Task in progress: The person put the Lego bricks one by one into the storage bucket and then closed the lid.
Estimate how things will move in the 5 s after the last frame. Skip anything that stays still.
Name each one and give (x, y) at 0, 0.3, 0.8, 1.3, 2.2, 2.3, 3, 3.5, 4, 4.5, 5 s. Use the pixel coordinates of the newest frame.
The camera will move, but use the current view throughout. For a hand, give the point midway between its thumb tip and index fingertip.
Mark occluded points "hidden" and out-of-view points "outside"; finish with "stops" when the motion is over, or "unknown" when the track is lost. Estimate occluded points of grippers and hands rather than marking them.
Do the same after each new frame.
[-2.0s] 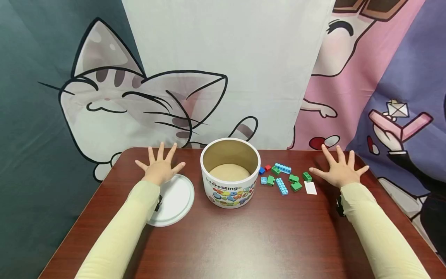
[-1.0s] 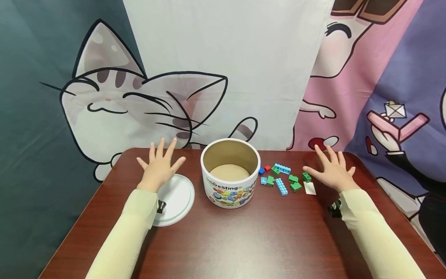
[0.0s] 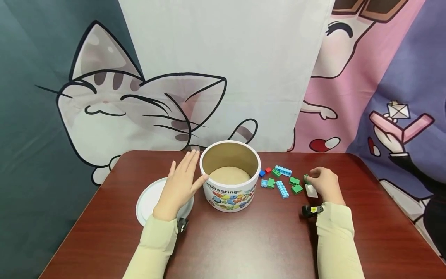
green Lego brick: (307, 179) (307, 178) (306, 176) (295, 167) (270, 158) (268, 157) (238, 156) (228, 171) stops
right hand: (310, 177) (311, 180) (309, 178) (298, 167) (272, 158) (269, 158) (238, 158) (234, 152) (261, 147) (287, 153) (290, 166)

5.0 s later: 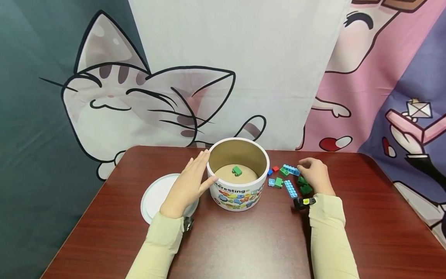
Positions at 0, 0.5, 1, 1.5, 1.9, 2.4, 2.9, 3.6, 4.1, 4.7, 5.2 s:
long light blue Lego brick: (291, 170) (291, 169) (289, 165) (286, 155) (281, 145) (264, 143) (253, 150) hidden hidden hidden hidden
right hand: (300, 165) (296, 170) (296, 166) (293, 156) (287, 148) (271, 147) (260, 153) (278, 147) (284, 159) (284, 170) (284, 170)

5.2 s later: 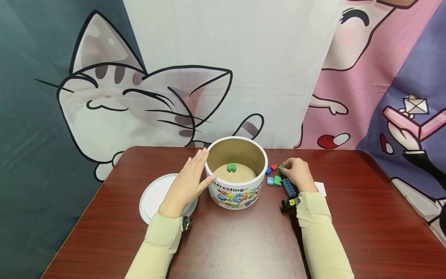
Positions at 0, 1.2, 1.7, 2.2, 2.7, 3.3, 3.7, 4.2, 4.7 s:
green Lego brick: (282, 168) (275, 149) (268, 144) (255, 145) (239, 153) (246, 171) stops
right hand: (282, 169) (277, 149) (271, 145) (256, 146) (240, 147) (265, 141) (278, 150) (278, 162) (276, 168)

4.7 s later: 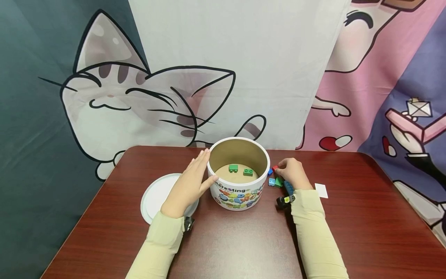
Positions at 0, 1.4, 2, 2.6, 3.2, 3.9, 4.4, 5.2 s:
small red Lego brick: (275, 168) (274, 165) (275, 156) (273, 143) (258, 145) hidden hidden hidden
right hand: (278, 169) (277, 168) (277, 158) (275, 147) (259, 148) (261, 147) (276, 146) (268, 167)

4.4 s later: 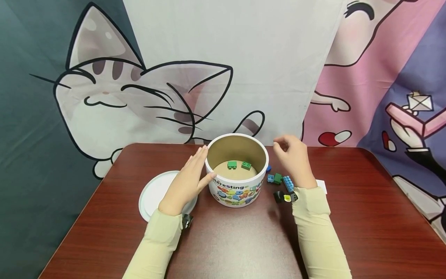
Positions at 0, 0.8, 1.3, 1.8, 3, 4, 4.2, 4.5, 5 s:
small dark blue Lego brick: (269, 168) hidden hidden hidden (272, 144) (248, 148) (237, 153) (226, 157) (217, 171)
right hand: (274, 143) (267, 163) (265, 165) (265, 164) (273, 144) (250, 147) (237, 153) (228, 157) (240, 145)

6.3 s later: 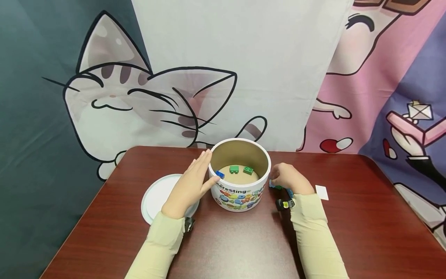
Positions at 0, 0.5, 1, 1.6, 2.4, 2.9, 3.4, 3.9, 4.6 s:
small light blue Lego brick: (272, 184) (271, 182) (273, 174) (275, 160) (274, 147) (256, 153) (242, 153) (225, 167) (225, 167)
right hand: (273, 182) (271, 184) (272, 175) (271, 160) (272, 148) (255, 152) (240, 153) (238, 149) (278, 153)

